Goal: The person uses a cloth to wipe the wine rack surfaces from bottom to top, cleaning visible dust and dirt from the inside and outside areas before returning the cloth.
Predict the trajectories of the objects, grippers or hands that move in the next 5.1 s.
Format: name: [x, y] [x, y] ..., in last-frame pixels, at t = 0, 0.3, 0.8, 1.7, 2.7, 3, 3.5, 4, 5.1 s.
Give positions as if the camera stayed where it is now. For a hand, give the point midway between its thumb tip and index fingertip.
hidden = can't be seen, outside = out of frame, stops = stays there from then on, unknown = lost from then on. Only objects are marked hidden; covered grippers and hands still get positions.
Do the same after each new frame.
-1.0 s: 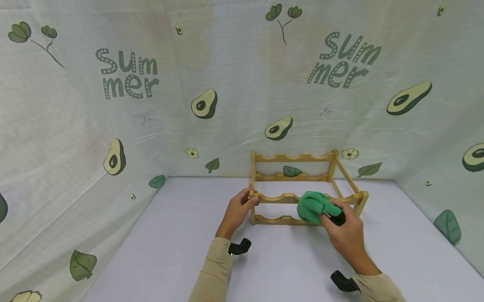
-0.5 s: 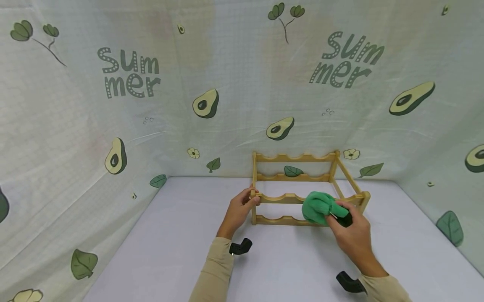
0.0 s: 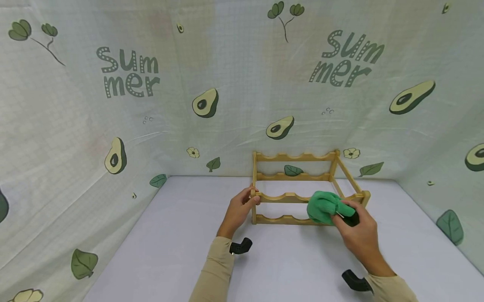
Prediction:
green cloth: [324, 207] [331, 207] [339, 207] [356, 206] [336, 205] [327, 204] [303, 202] [282, 200] [273, 192]
right hand: [342, 211] [350, 210] [359, 210] [378, 207] [351, 210] [341, 210] [315, 205] [292, 204] [285, 195]

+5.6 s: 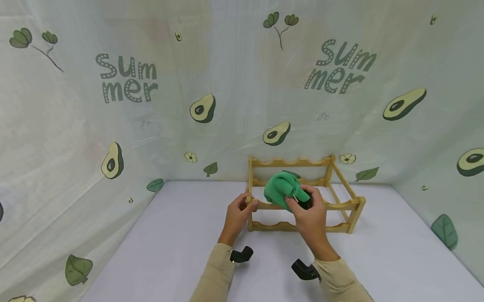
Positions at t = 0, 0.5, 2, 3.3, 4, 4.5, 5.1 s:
green cloth: [282, 190] [306, 174] [317, 196] [316, 199] [314, 200] [310, 199] [295, 198]
wooden wine rack: [300, 193] [300, 195] [301, 208] stops
left hand: [258, 203] [257, 204] [252, 212] stops
right hand: [295, 194] [319, 173] [321, 191] [318, 196] [314, 196] [310, 195] [297, 192]

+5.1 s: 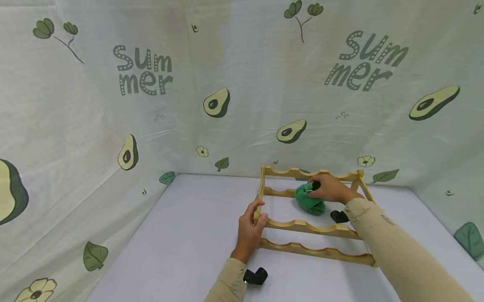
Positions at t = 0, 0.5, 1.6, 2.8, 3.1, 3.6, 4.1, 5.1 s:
green cloth: [309, 199] [296, 195] [279, 193] [282, 195] [287, 195] [295, 196] [307, 197] [316, 198]
right hand: [311, 193] [302, 192] [285, 191] [288, 193] [293, 194] [303, 195] [314, 195] [325, 196]

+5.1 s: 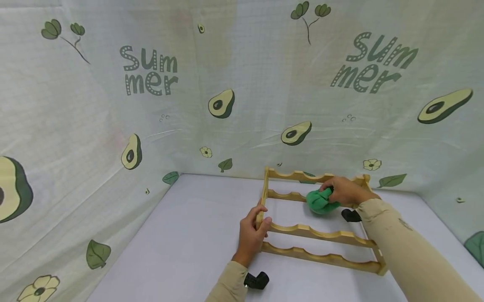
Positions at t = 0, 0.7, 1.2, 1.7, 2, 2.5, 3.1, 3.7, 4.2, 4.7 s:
green cloth: [321, 201] [329, 202] [337, 204] [340, 204] [336, 204] [331, 206] [317, 203] [307, 203] [298, 202] [280, 200]
right hand: [329, 200] [340, 200] [349, 200] [347, 199] [340, 200] [330, 199] [317, 197] [306, 196] [295, 197] [281, 194]

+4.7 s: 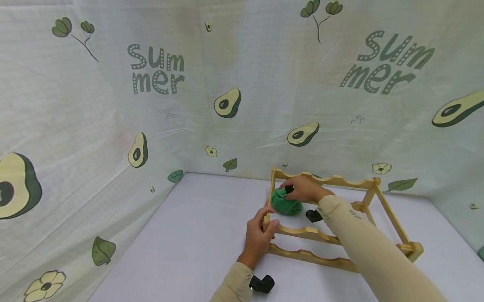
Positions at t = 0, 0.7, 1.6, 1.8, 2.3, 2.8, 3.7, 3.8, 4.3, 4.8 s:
green cloth: [285, 201] [287, 195] [286, 180] [289, 180] [304, 179] [313, 179] [334, 182] [335, 182] [338, 182] [343, 181]
right hand: [286, 196] [292, 192] [295, 174] [297, 175] [314, 174] [325, 173] [348, 175] [349, 176] [352, 174] [358, 173]

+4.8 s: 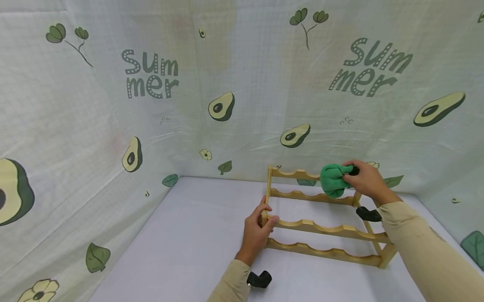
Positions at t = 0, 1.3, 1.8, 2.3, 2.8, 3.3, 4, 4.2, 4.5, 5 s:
green cloth: [334, 180] [344, 181] [338, 180] [336, 180] [332, 181] [325, 180] [311, 180] [308, 177] [304, 176] [301, 175]
right hand: [348, 172] [355, 174] [348, 174] [345, 177] [340, 179] [334, 179] [320, 177] [316, 173] [312, 171] [307, 169]

